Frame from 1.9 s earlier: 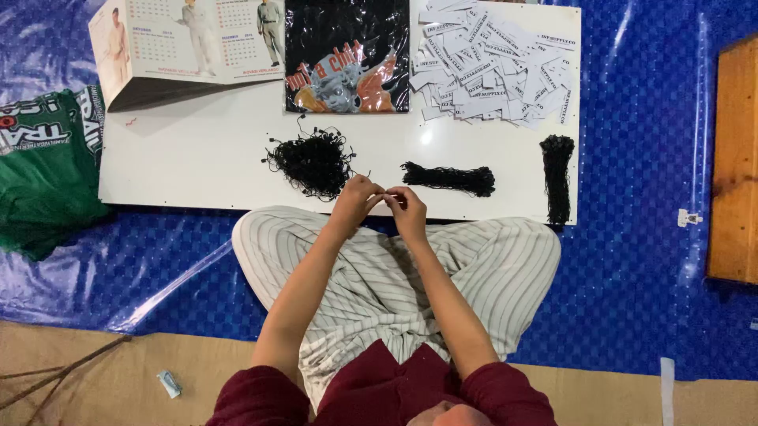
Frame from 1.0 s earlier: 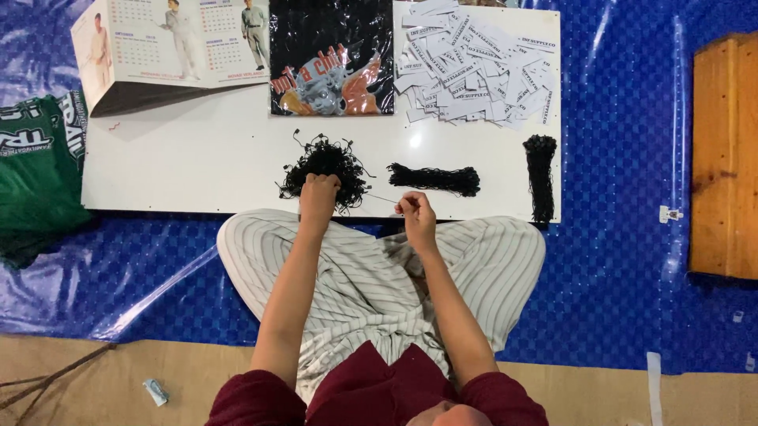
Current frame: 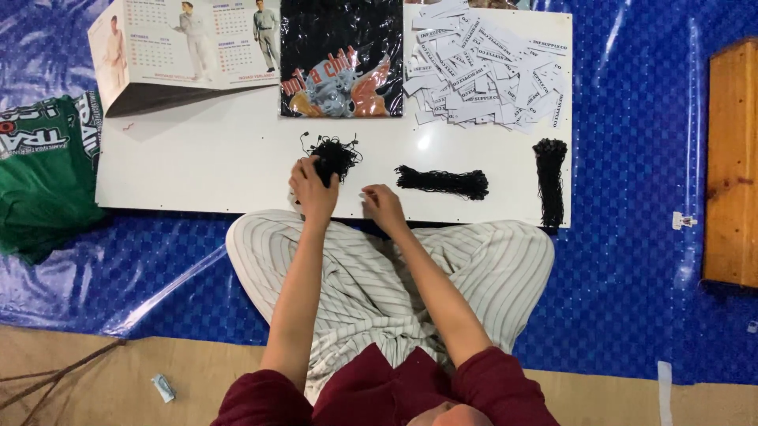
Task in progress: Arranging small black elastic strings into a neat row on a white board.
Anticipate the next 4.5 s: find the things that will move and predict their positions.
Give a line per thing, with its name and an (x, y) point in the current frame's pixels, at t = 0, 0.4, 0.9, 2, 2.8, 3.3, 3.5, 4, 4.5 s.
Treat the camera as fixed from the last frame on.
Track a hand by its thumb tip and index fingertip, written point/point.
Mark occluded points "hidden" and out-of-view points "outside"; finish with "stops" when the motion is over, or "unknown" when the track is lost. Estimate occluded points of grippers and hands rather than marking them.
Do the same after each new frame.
tangled pile of black strings: (329, 162) (329, 159) (312, 161) stops
single black elastic string: hidden hidden (347, 189) (418, 212) (447, 172) hidden hidden hidden hidden
left hand: (336, 177)/(315, 158) (325, 178)/(315, 166) (307, 181)/(292, 162) (408, 219)/(411, 214) (409, 175)/(411, 172) (424, 190)/(432, 164) (424, 188)/(427, 170) (415, 182)/(418, 177) (413, 182)/(420, 176)
right hand: (366, 197)/(363, 188) (339, 193)/(341, 184) (359, 193)/(360, 193) (428, 208)/(428, 205) (484, 178)/(486, 176) (467, 197)/(469, 168) (463, 197)/(461, 170) (470, 194)/(465, 176) (470, 196)/(467, 178)

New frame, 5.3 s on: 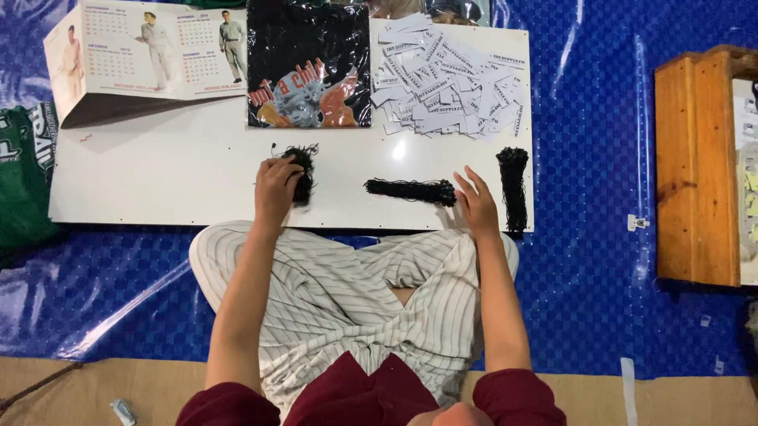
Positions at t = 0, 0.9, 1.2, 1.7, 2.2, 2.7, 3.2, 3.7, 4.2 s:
tangled pile of black strings: (294, 174) (310, 185) (302, 175) (300, 182) (289, 178) (285, 177) (284, 179) (283, 181) (289, 181)
left hand: (300, 173)/(300, 169) (318, 193)/(308, 181) (271, 160)/(267, 153) (276, 187)/(257, 169) (326, 195)/(329, 177) (333, 191)/(333, 181) (331, 189)/(328, 185) (327, 189)/(319, 182) (322, 187)/(327, 178)
right hand: (455, 189)/(453, 172) (325, 206)/(327, 177) (338, 195)/(334, 187) (341, 214)/(331, 208) (335, 186)/(333, 181) (338, 184)/(337, 182) (386, 189)/(379, 187) (365, 218)/(361, 221) (360, 203)/(373, 178)

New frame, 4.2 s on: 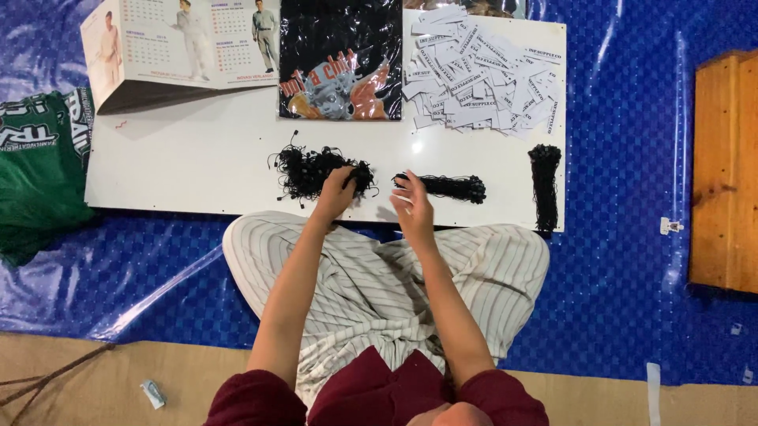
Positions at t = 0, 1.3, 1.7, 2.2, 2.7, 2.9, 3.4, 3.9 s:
tangled pile of black strings: (320, 173) (312, 166) (312, 167) (297, 164) stops
single black elastic string: hidden (349, 177) (363, 189) (416, 206) (428, 216) (446, 198) (447, 179) hidden
left hand: (352, 180)/(358, 171) (333, 163)/(320, 148) (341, 189)/(343, 186) (335, 188)/(345, 176) (404, 202)/(401, 200) (406, 197)/(403, 195) (411, 179)/(406, 177) (350, 167)/(351, 167)
right hand: (394, 198)/(408, 173) (355, 185)/(352, 178) (375, 190)/(378, 188) (427, 209)/(425, 208) (456, 210)/(455, 206) (486, 197)/(486, 192) (484, 186)/(485, 184) (481, 185)/(488, 178)

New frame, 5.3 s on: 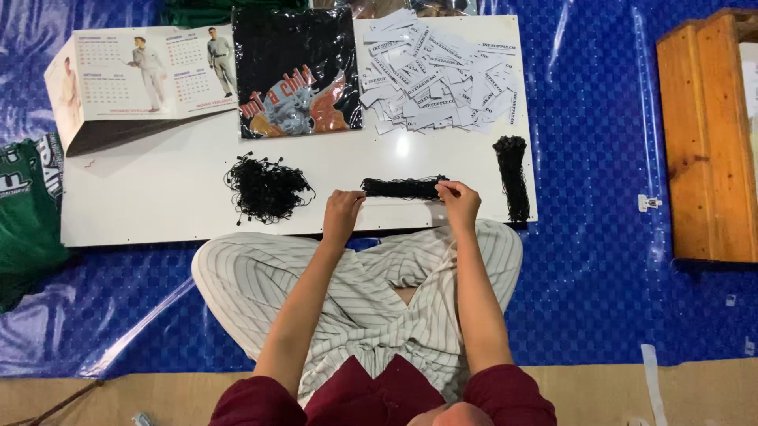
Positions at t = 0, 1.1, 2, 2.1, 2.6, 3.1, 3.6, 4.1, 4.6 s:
tangled pile of black strings: (265, 189) (261, 187) (273, 191) (274, 192) (270, 193) (268, 189) (264, 183) (294, 174) (291, 174)
left hand: (365, 198)/(364, 195) (304, 180)/(300, 176) (373, 221)/(374, 216) (370, 219)/(371, 214) (322, 206)/(320, 202) (300, 178)/(291, 178) (296, 209)/(262, 182) (261, 174)/(266, 171) (314, 186)/(315, 179)
right hand: (437, 186)/(439, 183) (441, 183)/(448, 181) (376, 215)/(373, 211) (378, 213)/(377, 212) (385, 220)/(385, 220) (393, 211)/(391, 203) (392, 211)/(388, 203) (393, 211)/(389, 203) (386, 215)/(381, 205)

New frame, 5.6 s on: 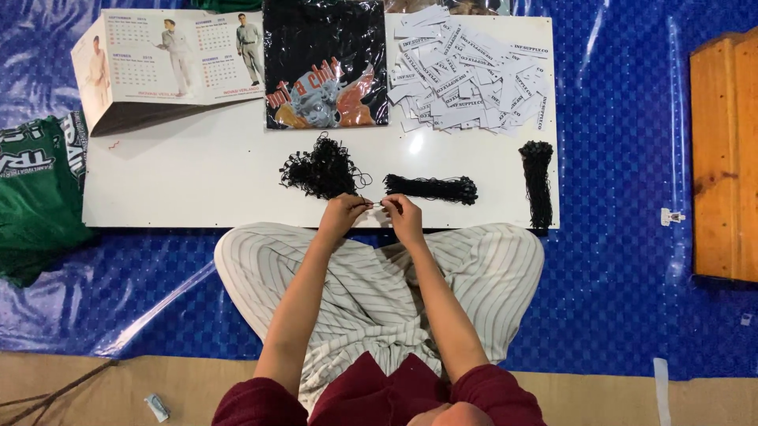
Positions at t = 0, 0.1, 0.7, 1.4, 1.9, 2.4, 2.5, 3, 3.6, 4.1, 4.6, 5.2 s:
single black elastic string: (375, 205) (376, 204) (377, 208) (379, 211) (394, 210) (410, 215) (408, 215) (413, 215) (404, 217) (400, 215) (411, 197) (419, 204)
left hand: (369, 208)/(370, 203) (365, 204)/(365, 200) (342, 191)/(341, 189) (285, 178)/(290, 177) (343, 187)/(332, 169) (336, 182)/(330, 181) (324, 180)/(318, 178) (371, 201)/(373, 189) (400, 224)/(403, 208) (395, 218)/(395, 213) (376, 197)/(375, 193) (423, 206)/(423, 203)
right hand: (385, 200)/(383, 200) (388, 200)/(385, 200) (398, 213)/(396, 209) (402, 213)/(400, 210) (417, 214)/(413, 210) (424, 215)/(420, 212) (422, 213)/(418, 211) (423, 216)/(420, 214) (409, 218)/(410, 219) (407, 215)/(407, 213) (447, 202)/(449, 196) (417, 222)/(416, 203)

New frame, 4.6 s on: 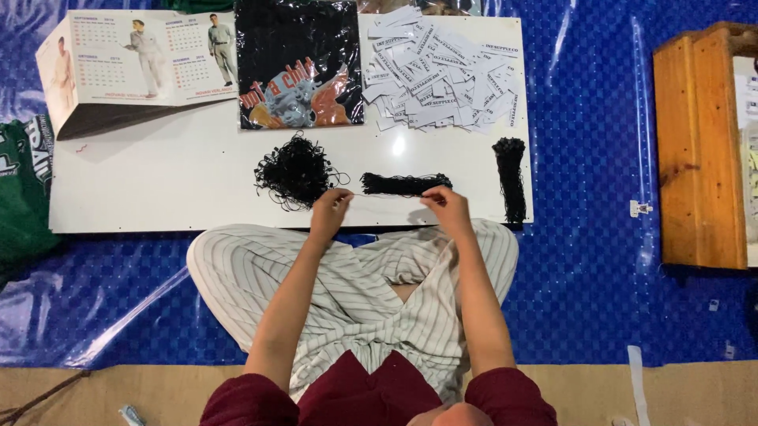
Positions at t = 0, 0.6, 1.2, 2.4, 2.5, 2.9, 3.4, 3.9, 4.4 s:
single black elastic string: (387, 195) (393, 202) (407, 179) hidden hidden hidden hidden hidden hidden
left hand: (353, 197)/(352, 193) (397, 204)/(396, 200) (374, 185)/(373, 183) (334, 187)/(328, 180) (337, 187)/(329, 181) (329, 174)/(325, 171) (363, 210)/(364, 204) (362, 209)/(364, 206) (356, 211)/(363, 206)
right hand: (421, 200)/(424, 194) (392, 220)/(391, 201) (445, 183)/(444, 177) (441, 184)/(446, 181) (439, 184)/(443, 181) (441, 184)/(443, 181) (401, 201)/(402, 191) (395, 206)/(396, 205) (407, 206)/(408, 195)

